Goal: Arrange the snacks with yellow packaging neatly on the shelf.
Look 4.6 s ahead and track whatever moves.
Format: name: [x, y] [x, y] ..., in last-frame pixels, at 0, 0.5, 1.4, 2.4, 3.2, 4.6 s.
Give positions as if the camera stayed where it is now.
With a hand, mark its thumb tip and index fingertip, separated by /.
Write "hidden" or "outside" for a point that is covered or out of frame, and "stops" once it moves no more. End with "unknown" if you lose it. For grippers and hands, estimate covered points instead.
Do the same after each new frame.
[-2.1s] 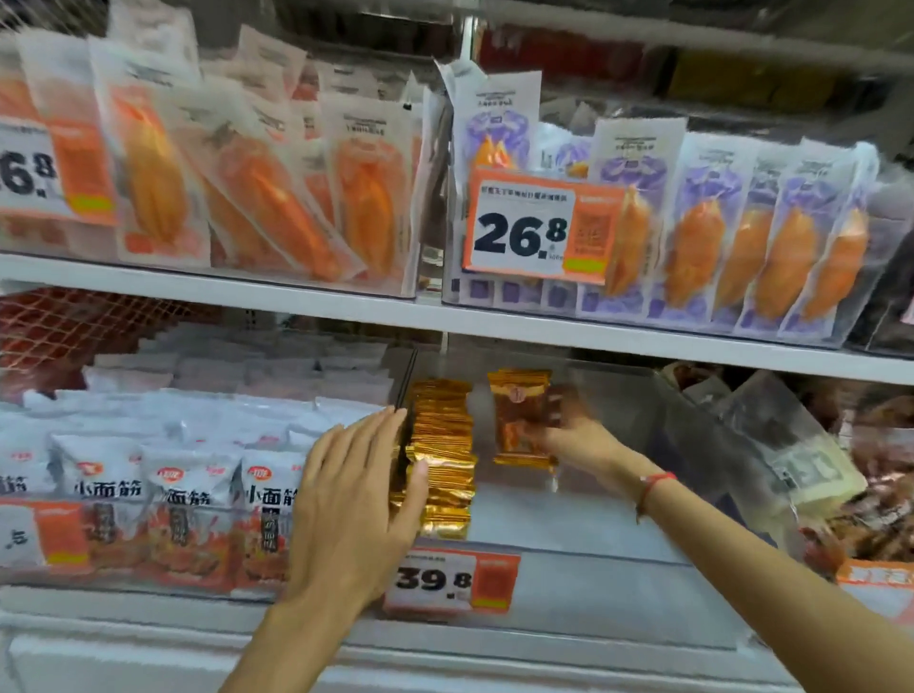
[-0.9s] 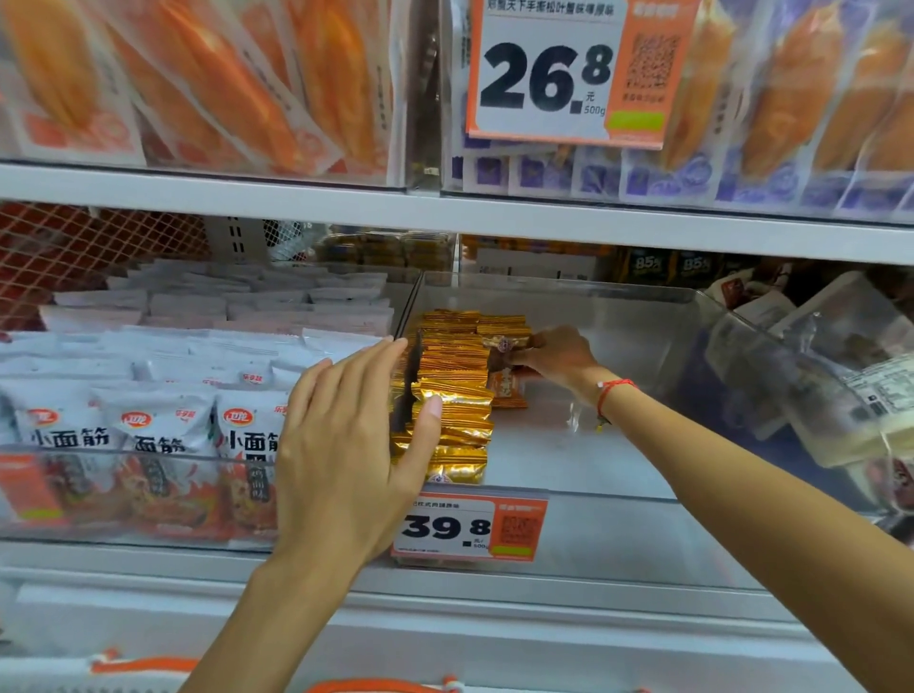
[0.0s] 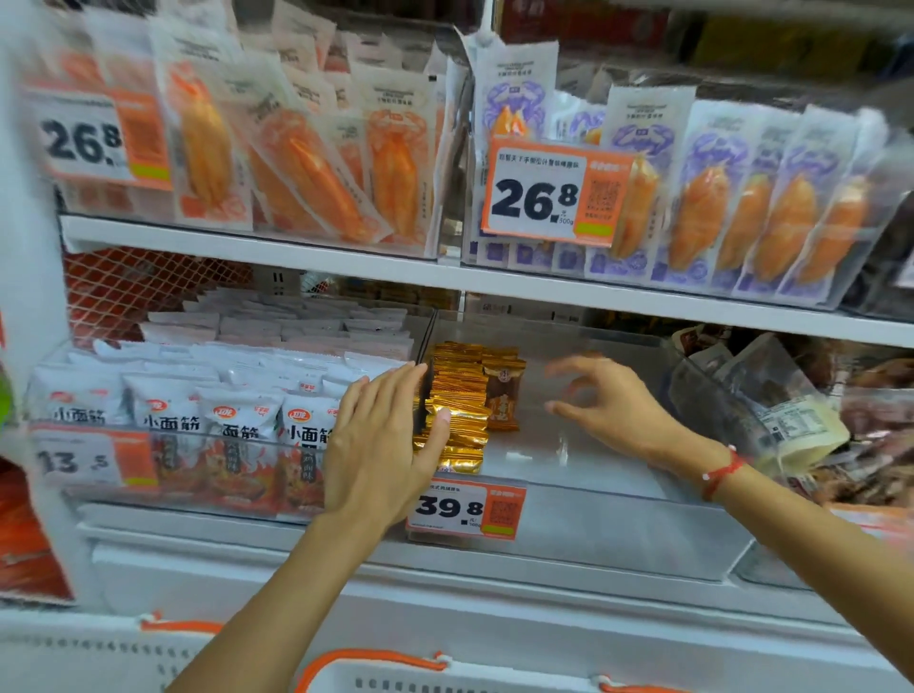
left hand: [447, 409]/[424, 371] outside/[480, 677] outside outside outside outside
right hand: [544, 405]/[539, 373] outside outside outside outside outside

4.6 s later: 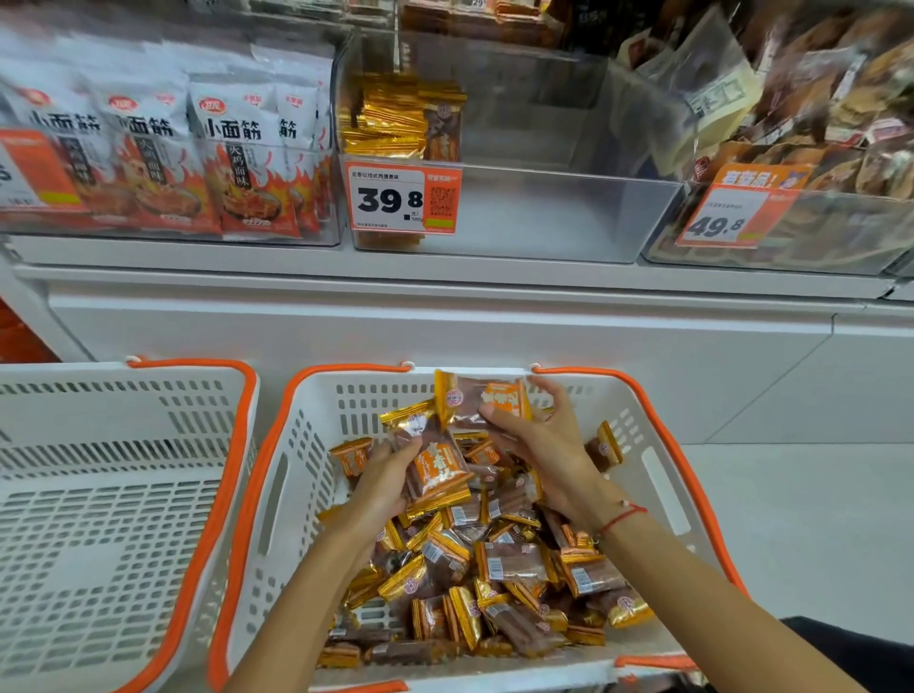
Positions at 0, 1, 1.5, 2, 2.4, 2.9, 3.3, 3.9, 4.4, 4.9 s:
second bunch of gold-edged brown snack packets: [427, 457] [441, 403] [510, 129] [456, 118] [454, 145] [447, 136] stops
left hand: [421, 440]/[428, 445] [430, 374]/[432, 362] [387, 75]/[391, 45] [371, 89]/[355, 63] [373, 88]/[345, 59] [374, 89]/[347, 61] [373, 89]/[343, 58] [376, 97]/[353, 69] [323, 340]/[319, 324] [298, 481]/[271, 436]
right hand: [484, 411]/[518, 379] [429, 406]/[435, 352] [492, 157]/[510, 119] [446, 140]/[447, 117] [453, 152]/[471, 125] [451, 147]/[463, 101] [448, 130]/[445, 88] [464, 126]/[460, 85] [488, 395]/[472, 377] [431, 512]/[405, 467]

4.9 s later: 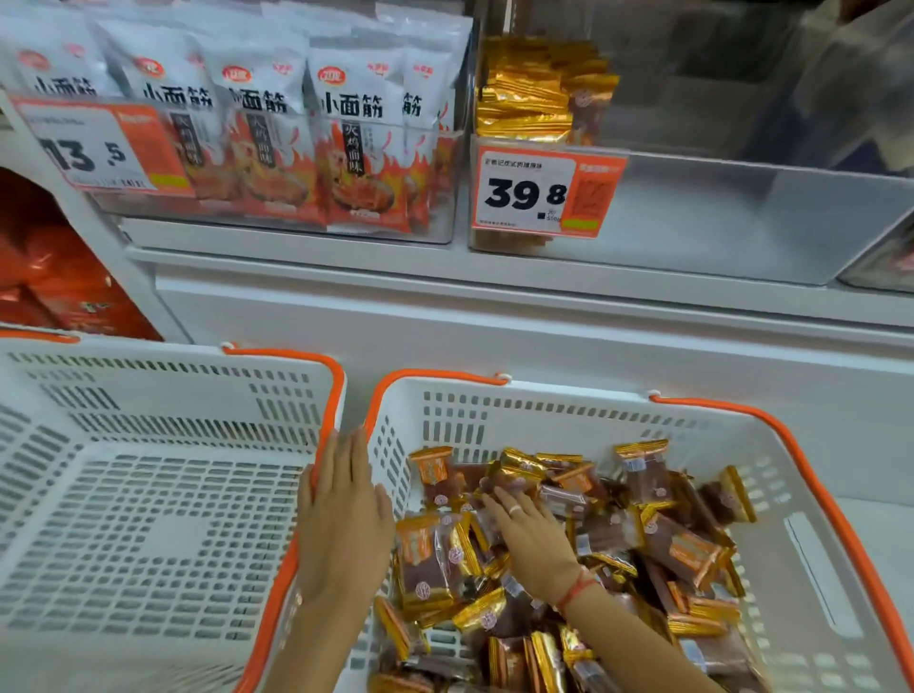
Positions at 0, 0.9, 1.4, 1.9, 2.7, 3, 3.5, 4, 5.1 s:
third bunch of gold-edged brown snack packets: hidden [503, 493] [436, 506] [501, 476] [453, 485] [461, 487] [489, 479] [519, 457] [557, 402]
left hand: [381, 494]/[356, 442] [504, 498]/[497, 492] [439, 505]/[439, 497] [511, 454]/[515, 450] [442, 463]/[460, 469] [456, 468]/[469, 472] [467, 462]/[499, 463] [505, 443]/[529, 451] [587, 365]/[556, 358]
right hand: [513, 539]/[487, 484] [538, 501]/[530, 498] [525, 565]/[531, 546] [540, 511]/[517, 481] [547, 655]/[540, 623] [564, 504]/[587, 507] [544, 514]/[519, 495] [595, 436]/[564, 421] [566, 375]/[565, 384]

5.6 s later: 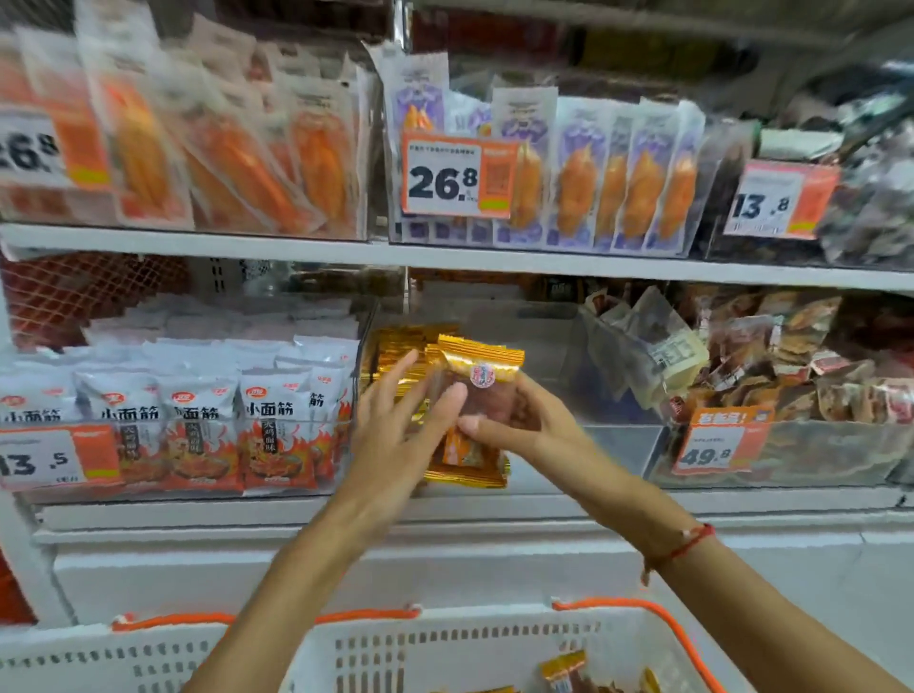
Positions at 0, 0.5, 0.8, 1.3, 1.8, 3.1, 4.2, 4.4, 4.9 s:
third bunch of gold-edged brown snack packets: [473, 412] [449, 388] [454, 395] [453, 401] [452, 399] [452, 388] stops
left hand: [457, 380]/[447, 347] [388, 377]/[363, 357] [391, 379]/[361, 357] [383, 382]/[360, 355] [384, 379]/[360, 353] outside outside outside outside
right hand: [465, 423]/[463, 378] [439, 394]/[445, 371] [464, 406]/[465, 358] [449, 411]/[453, 353] [455, 398]/[455, 351] outside outside outside outside

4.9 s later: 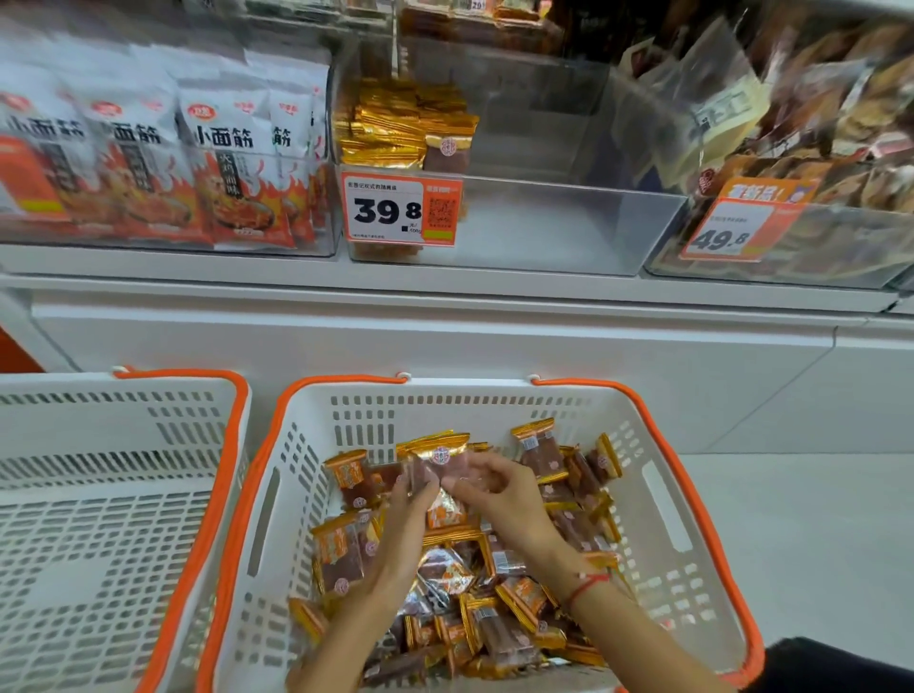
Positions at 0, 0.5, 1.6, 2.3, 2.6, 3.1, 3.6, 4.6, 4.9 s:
fourth bunch of gold-edged brown snack packets: [441, 487] [408, 486] [433, 418] [501, 95] [464, 147] [455, 186] [448, 179] [447, 157] [447, 157]
left hand: [437, 473]/[421, 454] [402, 472]/[378, 464] [424, 399]/[448, 389] [453, 103]/[385, 14] [425, 165]/[313, 36] [425, 175]/[319, 40] [428, 176]/[324, 47] [283, 501]/[269, 424] [277, 482]/[274, 421]
right hand: [443, 481]/[449, 465] [556, 536]/[571, 520] [429, 408]/[435, 400] [495, 120]/[510, 57] [459, 157]/[471, 115] [465, 186]/[460, 132] [445, 182]/[432, 115] [429, 499]/[416, 493] [337, 557]/[353, 497]

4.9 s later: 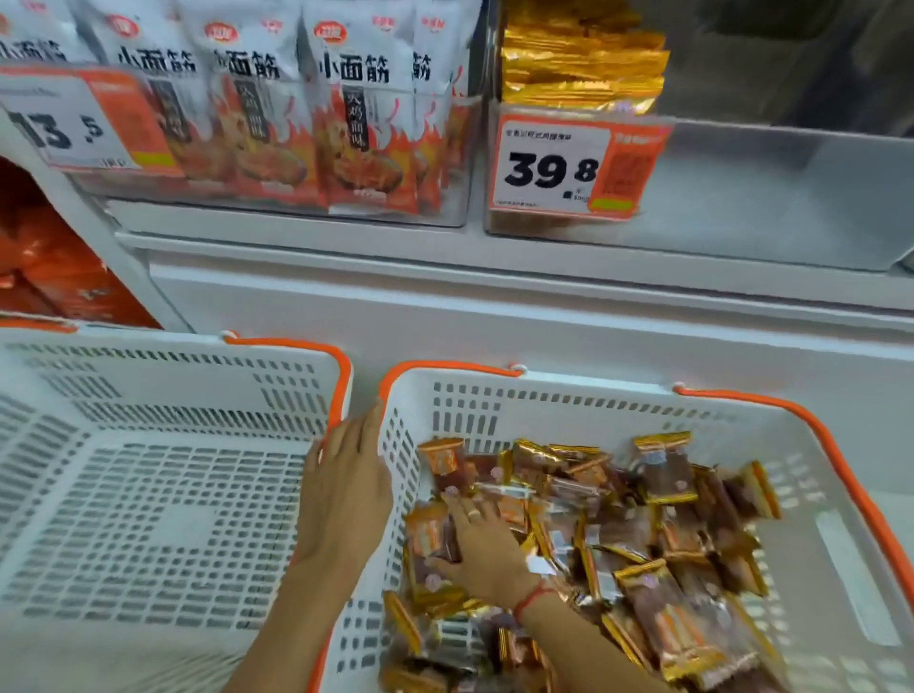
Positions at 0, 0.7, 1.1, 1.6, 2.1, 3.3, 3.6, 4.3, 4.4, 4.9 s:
fifth bunch of gold-edged brown snack packets: hidden [554, 460] [420, 453] [470, 477] [597, 539] [588, 434] [722, 178] [629, 164] stops
left hand: [376, 472]/[376, 406] [537, 468]/[535, 475] [391, 423]/[407, 412] [476, 458]/[463, 435] [596, 506]/[582, 472] [590, 400]/[596, 378] [736, 115]/[695, 52] [622, 142]/outside [623, 140]/outside [628, 129]/outside
right hand: [430, 552]/[447, 488] [573, 474]/[558, 465] [461, 550]/[478, 553] [604, 497]/[600, 478] [636, 507]/[626, 484] [585, 422]/[613, 344] [697, 189]/[687, 104] [638, 136]/[632, 104] [651, 111]/[641, 46] [635, 124]/[615, 84]

